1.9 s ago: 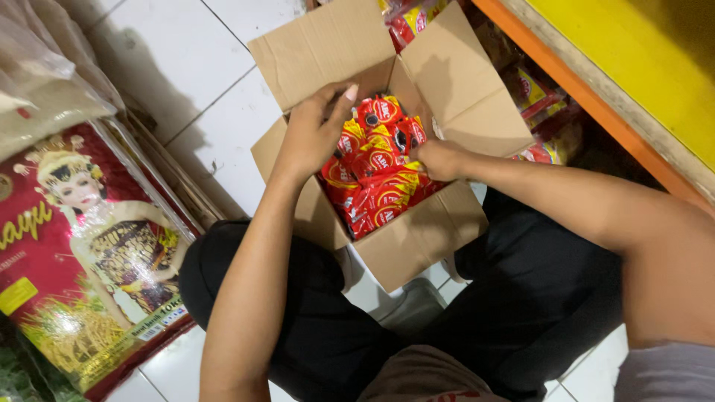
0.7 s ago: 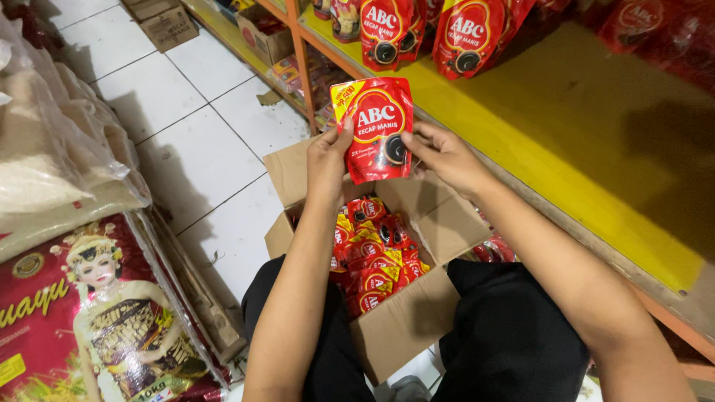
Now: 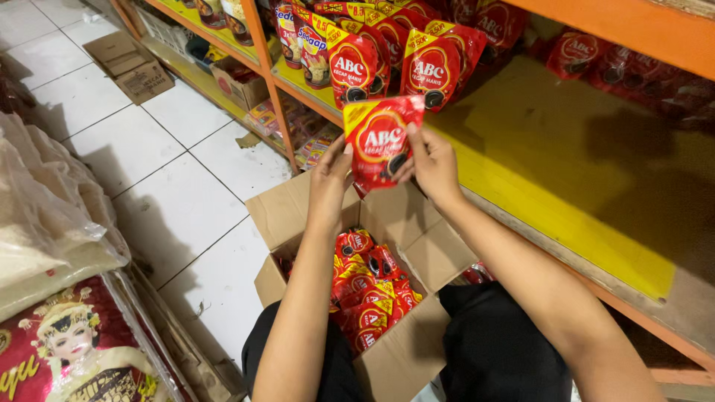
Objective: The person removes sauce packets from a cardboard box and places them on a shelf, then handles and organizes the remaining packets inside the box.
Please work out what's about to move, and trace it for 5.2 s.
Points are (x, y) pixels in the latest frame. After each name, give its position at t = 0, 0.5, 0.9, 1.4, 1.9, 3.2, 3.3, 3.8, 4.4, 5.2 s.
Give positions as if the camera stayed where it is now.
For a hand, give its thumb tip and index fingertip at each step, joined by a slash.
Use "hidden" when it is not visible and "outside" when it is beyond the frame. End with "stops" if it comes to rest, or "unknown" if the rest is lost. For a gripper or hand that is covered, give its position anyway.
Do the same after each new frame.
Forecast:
red ABC soy sauce pouch: (383, 140) (428, 80) (426, 72) (436, 61) hidden hidden hidden (434, 67) stops
red ABC soy sauce pouch: hidden hidden hidden hidden hidden (367, 260) (386, 264) (378, 158) (371, 138) (370, 139)
left hand: (348, 151)/(348, 136) (364, 142)/(374, 137) (363, 144)/(374, 142) (356, 144)/(369, 142) (352, 172)/(362, 167) (359, 285)/(360, 280) (363, 264)/(365, 257) (342, 166)/(346, 162) (351, 163)/(345, 141) (349, 168)/(343, 138)
right hand: (413, 128)/(398, 140) (405, 105)/(451, 81) (407, 95)/(449, 77) (415, 87)/(460, 67) (414, 135)/(449, 102) (389, 258)/(375, 234) (389, 236)/(381, 221) (402, 168)/(396, 170) (402, 146)/(392, 160) (395, 148)/(387, 159)

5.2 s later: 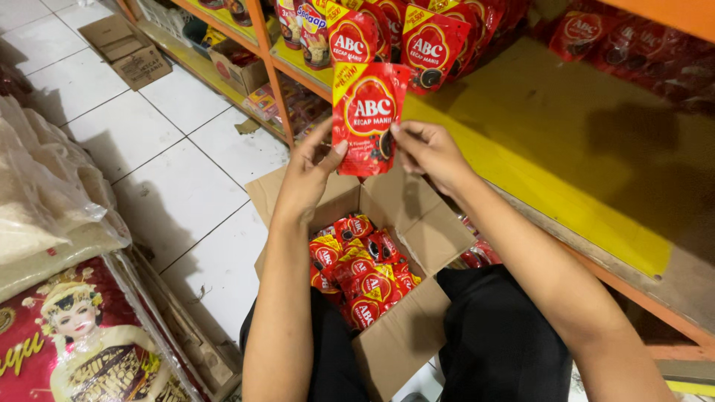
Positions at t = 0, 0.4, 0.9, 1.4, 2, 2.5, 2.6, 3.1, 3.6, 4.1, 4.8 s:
red ABC soy sauce pouch: (369, 117) (393, 86) (414, 57) (423, 46) (426, 46) hidden hidden hidden hidden hidden (427, 52)
red ABC soy sauce pouch: hidden hidden hidden hidden hidden hidden hidden hidden (351, 283) (359, 214) (357, 129)
left hand: (348, 145)/(342, 117) (349, 137)/(339, 115) (357, 123)/(366, 124) (349, 127)/(357, 128) (341, 135)/(352, 138) (354, 187)/(356, 184) (353, 209)/(352, 207) (342, 297)/(343, 272) (350, 294)/(351, 284) (342, 225)/(337, 225) (328, 131)/(327, 136)
right hand: (394, 127)/(386, 139) (425, 94)/(411, 106) (398, 87)/(444, 61) (409, 74)/(458, 51) (408, 80)/(456, 50) (388, 159)/(390, 143) (380, 192)/(379, 183) (385, 247)/(378, 234) (388, 237)/(382, 224) (401, 223)/(387, 190) (393, 152)/(379, 155)

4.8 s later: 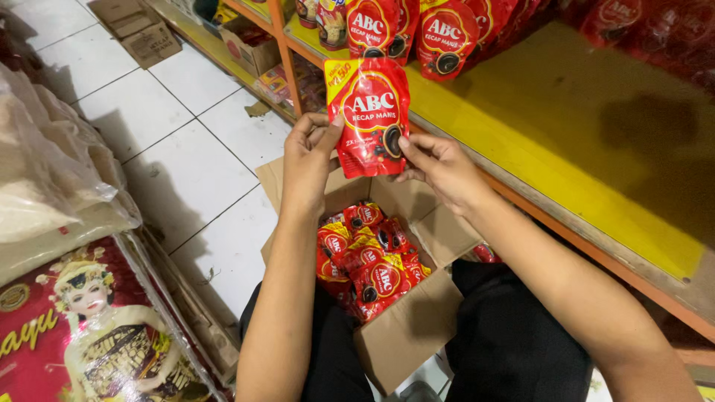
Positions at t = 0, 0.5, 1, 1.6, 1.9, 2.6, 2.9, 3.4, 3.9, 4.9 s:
red ABC soy sauce pouch: (369, 116) (361, 104) (362, 105) (335, 121) (337, 146) (362, 174) (354, 181) (348, 163) (384, 27) (407, 3)
left hand: (339, 118)/(338, 123) (364, 147)/(355, 119) (355, 155)/(345, 122) (313, 130)/(322, 122) (328, 132)/(331, 122) (356, 145)/(357, 140) (355, 144)/(354, 140) (338, 134)/(346, 137) (319, 102)/(341, 103) (334, 108)/(359, 113)
right hand: (405, 141)/(390, 144) (410, 128)/(402, 141) (416, 113)/(410, 126) (400, 133)/(396, 138) (388, 151)/(383, 141) (401, 133)/(390, 140) (386, 150)/(382, 155) (384, 159)/(380, 149) (447, 64)/(432, 75) (420, 57)/(461, 38)

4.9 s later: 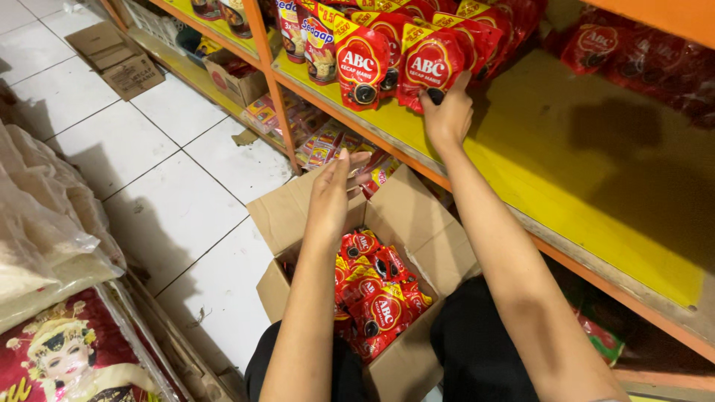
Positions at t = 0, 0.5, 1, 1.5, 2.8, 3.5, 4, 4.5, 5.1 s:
red ABC soy sauce pouch: (431, 67) (427, 83) (443, 94) stops
red ABC soy sauce pouch: hidden hidden hidden (361, 266) (385, 233) (389, 196) (419, 184) (422, 175) (409, 188)
left hand: (341, 154)/(366, 156) (346, 163)/(369, 166) (346, 198)/(360, 199) (323, 275)/(319, 268) (347, 213)/(359, 204) (346, 181)/(367, 180) (399, 200)/(383, 169) (421, 217)/(408, 175) (396, 207)/(400, 175)
right hand: (421, 92)/(463, 72) (416, 106)/(460, 76) (434, 132)/(488, 91) (354, 286)/(349, 253) (413, 198)/(395, 195) (431, 183)/(416, 176) (446, 175)/(429, 170) (441, 182)/(460, 141) (431, 189)/(421, 173)

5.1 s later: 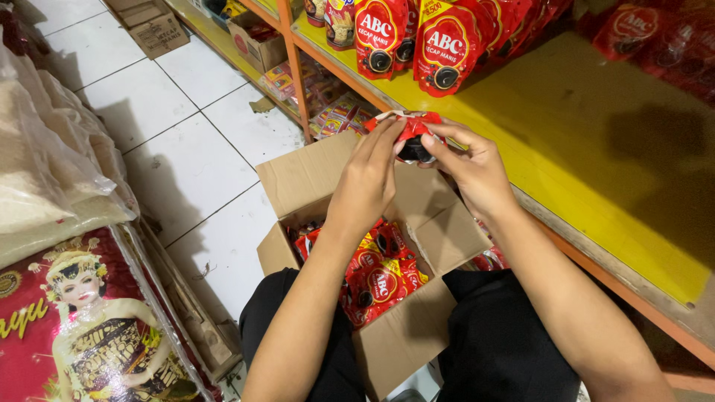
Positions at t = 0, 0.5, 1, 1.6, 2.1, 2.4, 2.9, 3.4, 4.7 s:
red ABC soy sauce pouch: (408, 136) (400, 154) (385, 161) (391, 216) (371, 201) (358, 207) (378, 222) (412, 116) (430, 64)
left hand: (393, 152)/(399, 121) (382, 140)/(381, 133) (366, 140)/(365, 136) (372, 186)/(374, 180) (366, 186)/(367, 182) (358, 177)/(356, 171) (390, 187)/(390, 179) (335, 123)/(320, 120) (337, 120)/(350, 112)
right hand: (428, 139)/(420, 126) (415, 142)/(415, 142) (392, 187)/(404, 166) (406, 195)/(409, 191) (405, 217)/(401, 203) (399, 217)/(387, 183) (384, 198)/(378, 192) (454, 122)/(439, 110) (466, 69)/(451, 80)

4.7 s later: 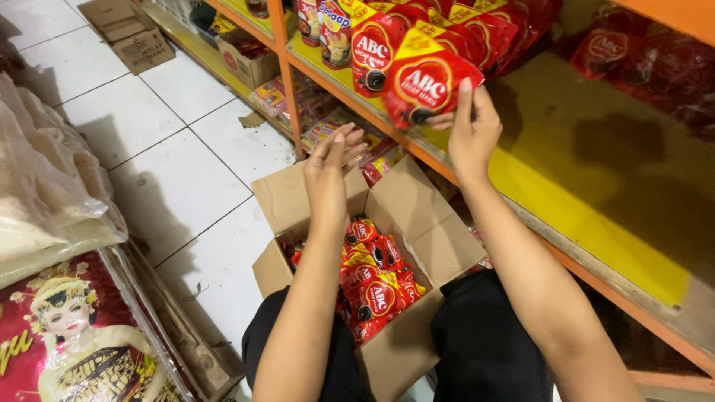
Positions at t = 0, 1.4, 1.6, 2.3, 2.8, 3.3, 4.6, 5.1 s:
red ABC soy sauce pouch: (428, 80) (447, 52) (457, 46) (445, 62) hidden hidden hidden hidden
red ABC soy sauce pouch: (378, 299) (378, 299) (378, 299) (378, 299) (378, 299) (373, 284) (381, 143) (407, 84)
left hand: (337, 136)/(350, 127) (353, 142)/(364, 137) (351, 142)/(363, 139) (352, 154)/(362, 150) (353, 210)/(356, 204) (318, 217)/(325, 215) (339, 138)/(357, 138) (328, 124)/(346, 113)
right hand: (464, 86)/(448, 95) (425, 96)/(421, 71) (434, 90)/(429, 66) (431, 115)/(414, 91) (368, 216)/(359, 203) (377, 278)/(381, 270) (413, 151)/(400, 155) (435, 99)/(427, 113)

